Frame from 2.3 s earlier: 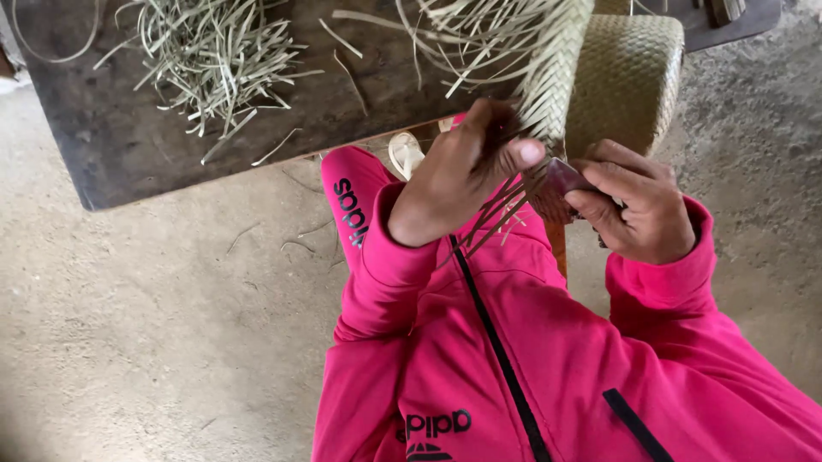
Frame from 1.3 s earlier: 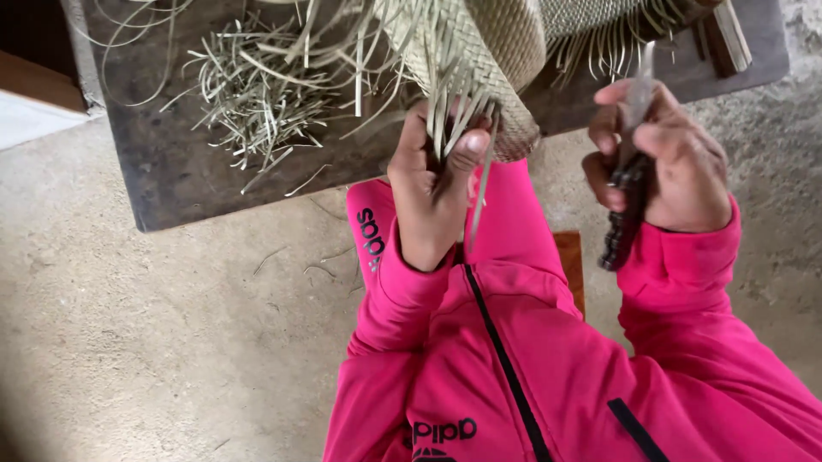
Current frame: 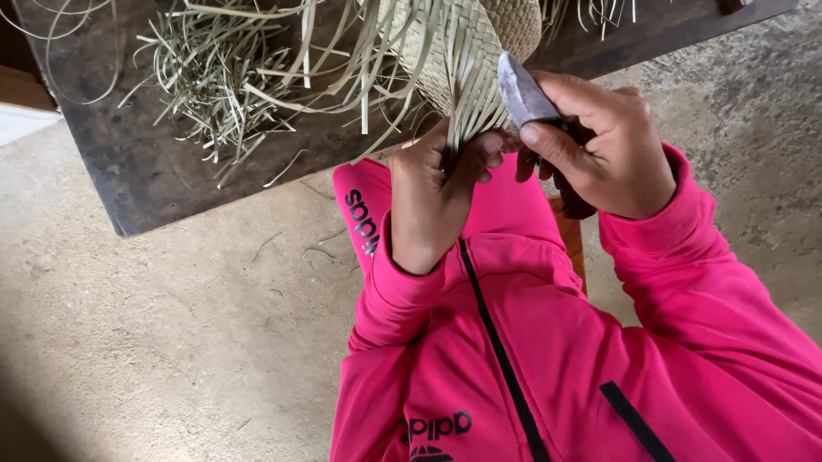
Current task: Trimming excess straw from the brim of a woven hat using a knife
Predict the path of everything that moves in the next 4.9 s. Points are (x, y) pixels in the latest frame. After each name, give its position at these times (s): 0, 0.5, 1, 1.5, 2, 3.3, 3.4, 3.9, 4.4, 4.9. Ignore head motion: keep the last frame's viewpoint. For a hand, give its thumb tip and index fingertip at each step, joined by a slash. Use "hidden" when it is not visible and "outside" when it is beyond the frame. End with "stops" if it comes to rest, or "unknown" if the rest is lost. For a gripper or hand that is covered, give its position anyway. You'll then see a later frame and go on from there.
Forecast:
woven straw hat: (469, 49) (475, 50) (472, 54) (472, 58) (463, 63) (454, 62) (452, 71) (469, 63) (471, 66) (472, 70)
left hand: (491, 138)/(498, 144) (498, 135)/(497, 150) (497, 136)/(499, 147) (498, 134)/(498, 151) (489, 145)/(498, 157) (401, 187)/(406, 174) (478, 175)/(434, 141) (500, 145)/(500, 167) stops
right hand: (523, 129)/(516, 82) (530, 121)/(525, 101) (529, 125)/(522, 104) (525, 117)/(528, 90) (526, 123)/(534, 94) (532, 119)/(525, 120) (524, 127)/(522, 107) (541, 131)/(544, 89) (538, 122)/(550, 89) (538, 126)/(542, 92)

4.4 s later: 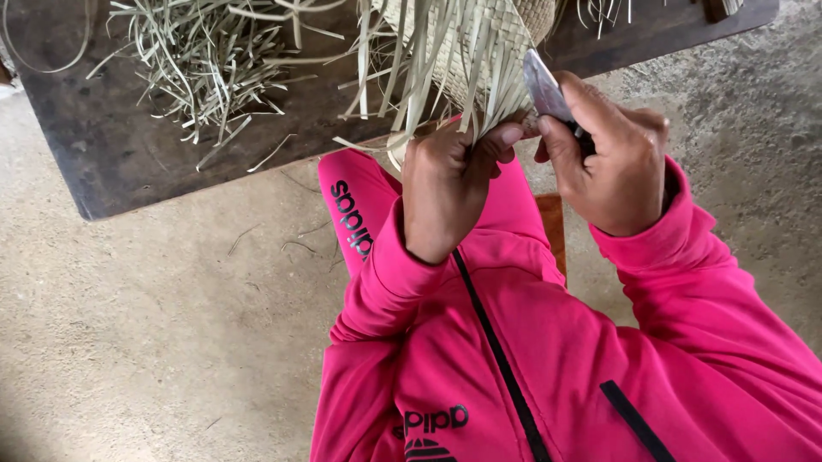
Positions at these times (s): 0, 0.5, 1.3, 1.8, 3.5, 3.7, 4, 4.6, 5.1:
woven straw hat: (482, 51) (482, 55) (492, 37) (483, 37) (493, 45) (492, 59) (490, 46) (496, 34) (493, 42)
knife with dark handle: (560, 113) (565, 114) (624, 128) (581, 96) (586, 80) (581, 88) (571, 92) (580, 117) (577, 115)
left hand: (509, 131)/(506, 157) (506, 132)/(506, 151) (518, 106)/(512, 146) (518, 107)/(514, 145) (250, 160)/(306, 171) (48, 36)/(44, 31) (244, 94)/(268, 88) (521, 138)/(521, 131) (521, 142)/(526, 130)
right hand: (545, 113)/(560, 79) (545, 117)/(551, 83) (629, 139)/(613, 99) (559, 94)/(597, 98) (579, 86)/(586, 64) (573, 91)/(573, 69) (567, 94)/(567, 88) (575, 119)/(579, 85) (565, 119)/(576, 74)

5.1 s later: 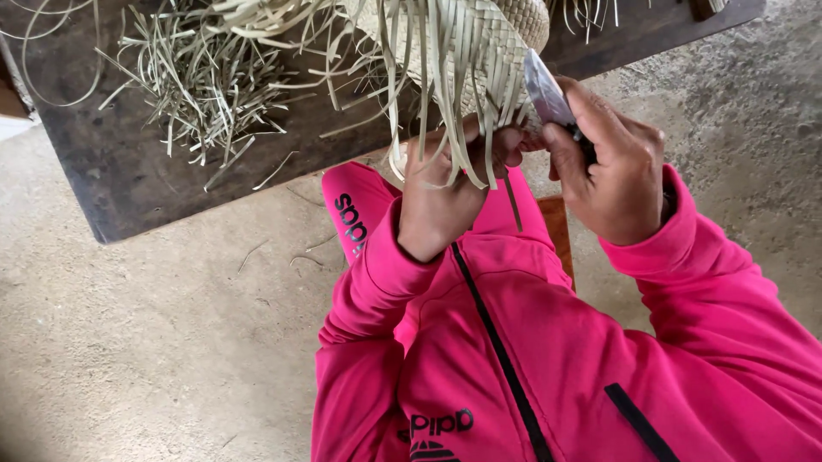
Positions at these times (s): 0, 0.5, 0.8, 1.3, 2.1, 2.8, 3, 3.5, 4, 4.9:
woven straw hat: (475, 54) (476, 52) (480, 52) (467, 57) (482, 61) (489, 55) (493, 54) (492, 53) (491, 57) (486, 58)
knife with dark handle: (561, 118) (563, 118) (567, 117) (559, 109) (568, 124) (593, 133) (593, 118) (595, 106) (587, 107) (574, 125)
left hand: (509, 147)/(514, 135) (509, 134)/(520, 129) (515, 137)/(522, 128) (513, 160)/(520, 137) (474, 187)/(473, 144) (521, 141)/(512, 125) (527, 139)/(519, 124) (533, 141)/(522, 122) (540, 139)/(532, 134) (527, 152)/(533, 126)
right hand: (549, 122)/(557, 79) (552, 122)/(560, 83) (553, 113)/(565, 108) (542, 111)/(555, 102) (560, 125)/(564, 107) (576, 137)/(594, 97) (575, 123)/(588, 66) (579, 111)/(596, 67) (581, 111)/(593, 70) (573, 131)/(580, 87)

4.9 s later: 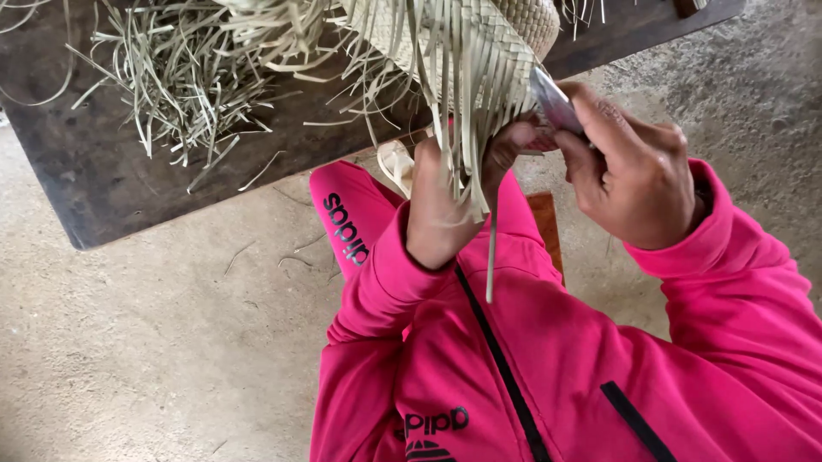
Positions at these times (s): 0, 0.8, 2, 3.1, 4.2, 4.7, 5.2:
woven straw hat: (478, 54) (479, 61) (494, 48) (501, 61) (503, 60) (489, 56) (501, 49)
knife with dark handle: (566, 122) (579, 111) (579, 91) (590, 131) (592, 124) (580, 114) (594, 104)
right hand: (565, 128)/(572, 83) (564, 112)/(574, 87) (570, 94)/(579, 76) (577, 134)/(587, 91) (583, 128)/(595, 98) (591, 128)/(581, 100) (586, 109)/(589, 83)

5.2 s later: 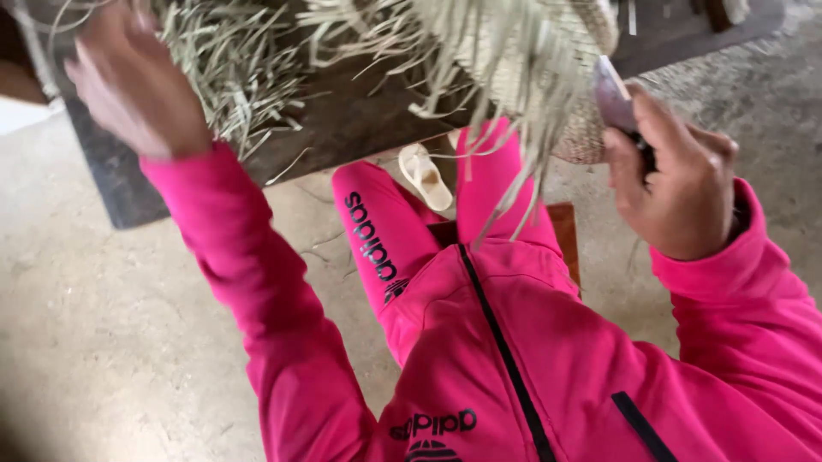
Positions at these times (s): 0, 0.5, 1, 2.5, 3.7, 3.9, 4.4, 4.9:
woven straw hat: (533, 64) (512, 70) (521, 75) (515, 81) (519, 77) (520, 63) (522, 76) (546, 74)
knife with dark handle: (624, 122) (593, 156) (615, 160) (596, 149) (592, 130) (596, 132) (589, 173) (621, 169)
left hand: (129, 42)/(145, 39) (459, 250)/(468, 199) (553, 182)/(561, 158) (547, 179)/(554, 164) unknown
right hand: (616, 126)/(620, 100) (587, 161)/(594, 130) (601, 164)/(613, 119) (598, 154)/(595, 131) (583, 132)/(595, 133) (592, 137)/(598, 124) (586, 173)/(589, 143) (612, 170)/(621, 127)

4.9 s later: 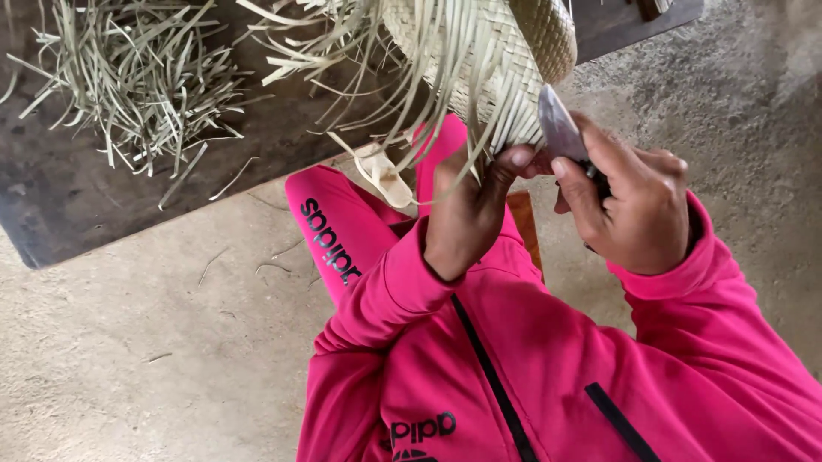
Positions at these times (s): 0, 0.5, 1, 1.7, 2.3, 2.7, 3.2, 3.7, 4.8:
woven straw hat: (491, 62) (490, 62) (478, 70) (485, 61) (470, 80) (482, 79) (483, 85) (486, 89) (486, 67)
knife with dark handle: (572, 154) (573, 149) (545, 150) (555, 143) (530, 171) (558, 174) (551, 159) (549, 150) (548, 146)
left hand: (521, 153)/(526, 163) (524, 152)/(529, 164) (517, 160)/(522, 177) outside/(8, 68) (456, 191)/(424, 196) (502, 163)/(495, 187) (504, 169)/(486, 192) (506, 171)/(479, 197) (22, 6)/outside
right hand: (563, 155)/(568, 112) (560, 152)/(566, 117) (546, 156)/(545, 134) (549, 151)/(556, 127) (529, 178)/(531, 155) (548, 176)/(543, 143) (535, 162)/(528, 119) (537, 152)/(547, 140) (540, 147)/(542, 125)

